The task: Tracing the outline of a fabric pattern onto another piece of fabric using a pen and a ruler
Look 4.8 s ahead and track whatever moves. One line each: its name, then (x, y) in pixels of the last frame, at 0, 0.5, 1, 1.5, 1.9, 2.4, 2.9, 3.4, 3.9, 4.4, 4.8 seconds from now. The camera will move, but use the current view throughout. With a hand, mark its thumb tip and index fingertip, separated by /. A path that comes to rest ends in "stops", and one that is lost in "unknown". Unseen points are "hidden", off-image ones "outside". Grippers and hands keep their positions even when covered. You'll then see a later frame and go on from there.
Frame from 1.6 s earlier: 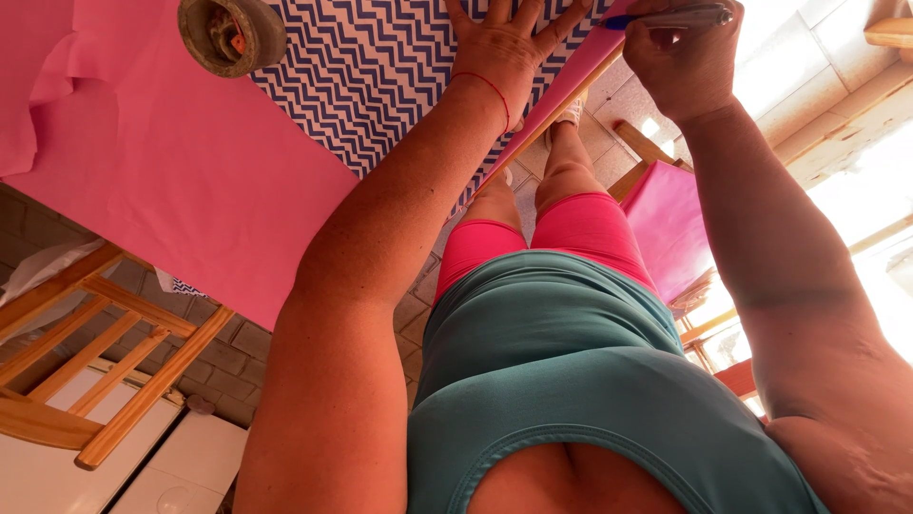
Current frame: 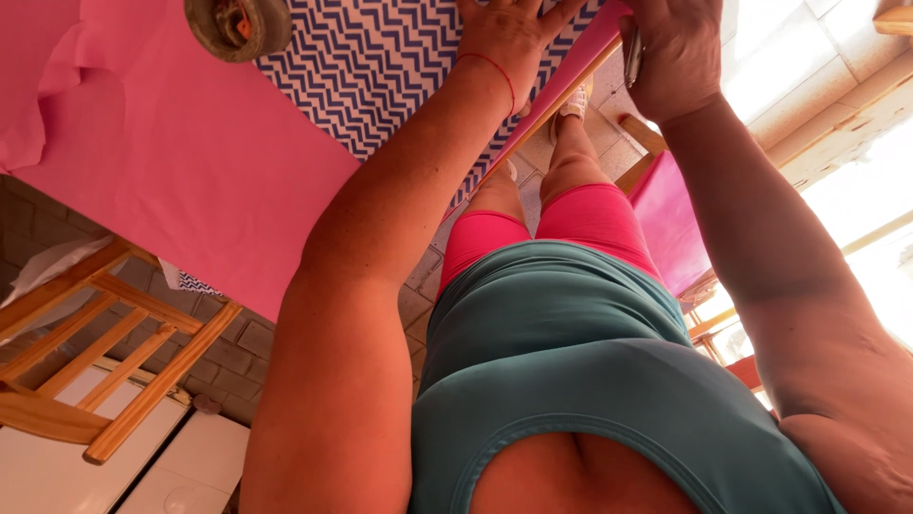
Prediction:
silver pen with blue grip: (633, 51) (648, 78) (661, 102) (581, 118) (572, 138) (566, 138) (544, 154) (534, 160) (539, 153) (549, 145) (558, 136)
left hand: (510, 109)/outside (477, 140)/(529, 85) (469, 176)/(532, 89) (466, 185)/(530, 91) (466, 191)/(532, 90) (466, 166)/(533, 87) (457, 178)/(533, 87) (463, 176)/(532, 88) (472, 174)/(531, 89) (460, 175)/(532, 90) (454, 184)/(530, 90)

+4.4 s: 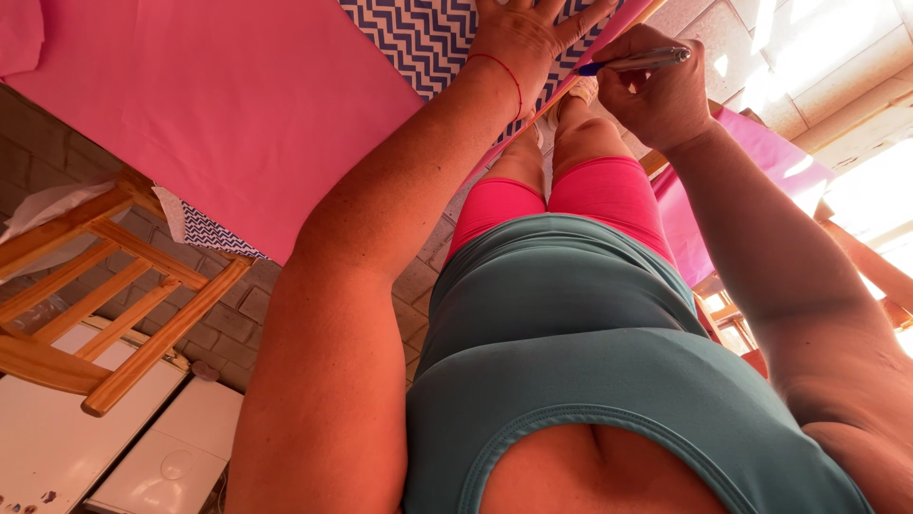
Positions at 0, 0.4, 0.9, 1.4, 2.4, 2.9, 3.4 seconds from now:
silver pen with blue grip: (632, 63) (646, 49) (636, 53) (651, 39) (667, 23) (672, 17) (682, 6)
left hand: (515, 106)/outside (509, 115)/outside (511, 119)/outside (522, 115)/outside stops
right hand: (613, 71)/(600, 61) (626, 60)/(610, 50) (619, 63)/(604, 52) (632, 47)/(616, 37) (649, 26)/(634, 17) (649, 22)/(635, 14) (661, 11)/(647, 1)

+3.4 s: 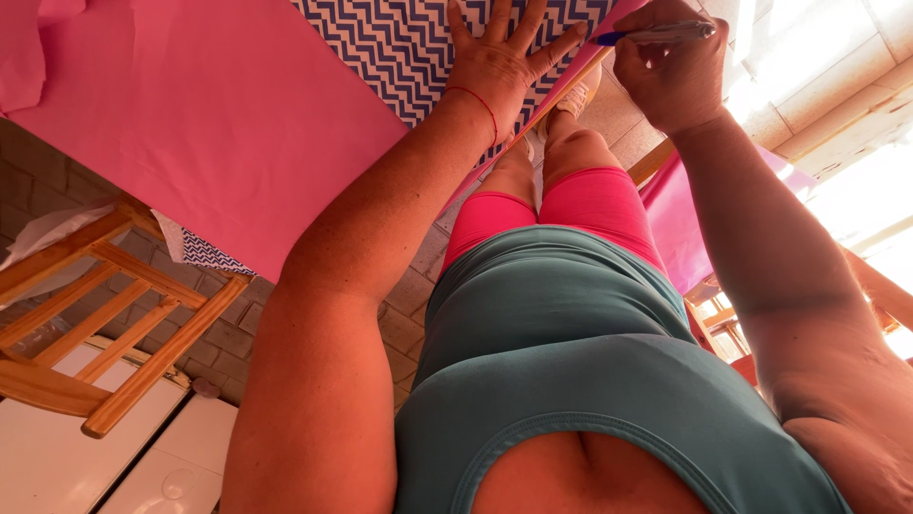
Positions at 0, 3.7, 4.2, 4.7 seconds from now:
silver pen with blue grip: (653, 34) (553, 161) (514, 185) (574, 116)
right hand: (634, 38)/(620, 30) (535, 149)/(532, 159) (504, 181)/(498, 170) (536, 117)/(545, 99)

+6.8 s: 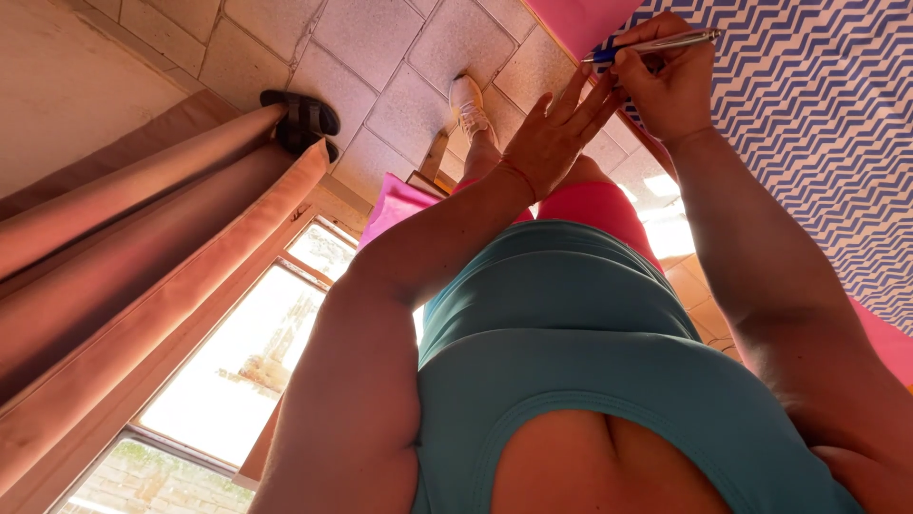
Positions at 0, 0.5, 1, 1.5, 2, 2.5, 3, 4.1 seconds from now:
silver pen with blue grip: (651, 46) (653, 46) (660, 42) (655, 44) (661, 39) (676, 33) (682, 27) outside
left hand: (568, 119)/(622, 91) (570, 124)/(622, 93) (570, 121)/(621, 93) (567, 117)/(623, 91) (564, 116)/(622, 91) (588, 116)/(624, 92) stops
right hand: (621, 49)/(618, 42) (623, 46)/(619, 40) (627, 45)/(622, 39) (623, 44)/(620, 38) (632, 37)/(627, 32) (645, 27)/(639, 25) (649, 23)/(644, 20) outside

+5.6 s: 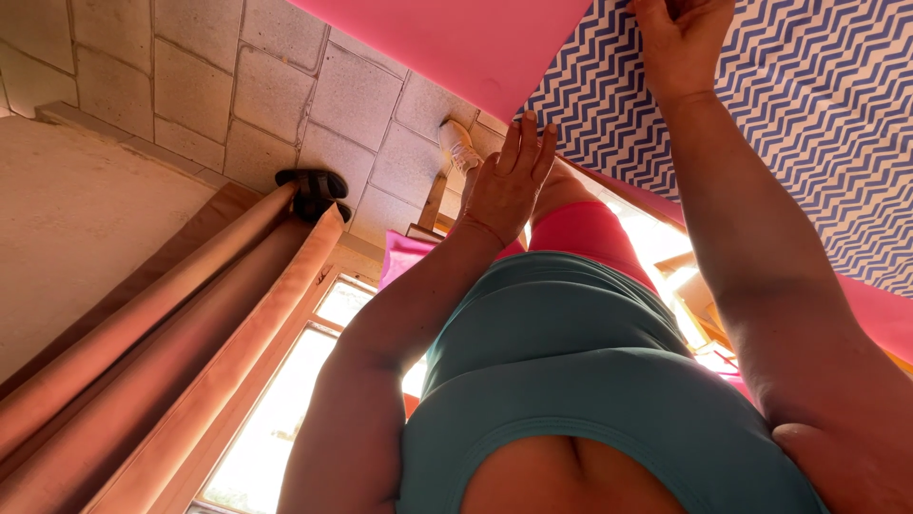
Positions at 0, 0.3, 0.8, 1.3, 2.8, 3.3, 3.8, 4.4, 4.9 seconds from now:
silver pen with blue grip: hidden hidden hidden hidden (712, 4) outside outside outside outside
left hand: (534, 161)/(551, 129) (533, 160)/(551, 130) (533, 164)/(550, 131) (530, 166)/(548, 131) (707, 3)/outside (671, 12)/outside (673, 16)/outside (665, 13)/outside (682, 14)/outside
right hand: outside/(640, 2) outside outside outside (671, 28)/outside outside outside outside outside

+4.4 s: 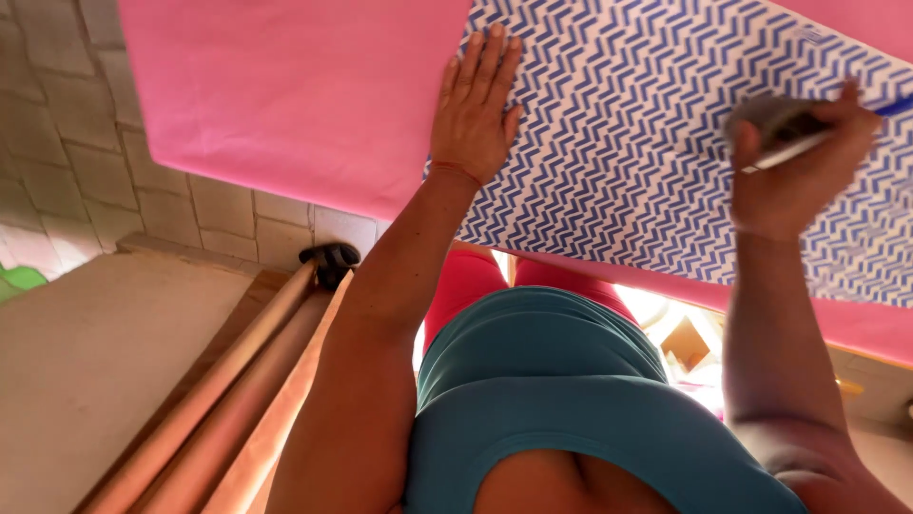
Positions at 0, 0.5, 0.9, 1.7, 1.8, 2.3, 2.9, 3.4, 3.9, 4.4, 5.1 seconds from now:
silver pen with blue grip: (827, 136) (547, 9) (524, 16) (529, 9) (528, 12) (531, 2) outside outside outside outside outside
right hand: (745, 120)/(810, 107) (518, 4)/(513, 1) (486, 24)/(486, 17) (490, 17)/(489, 9) (491, 19)/(488, 11) (492, 6)/outside outside outside outside outside outside

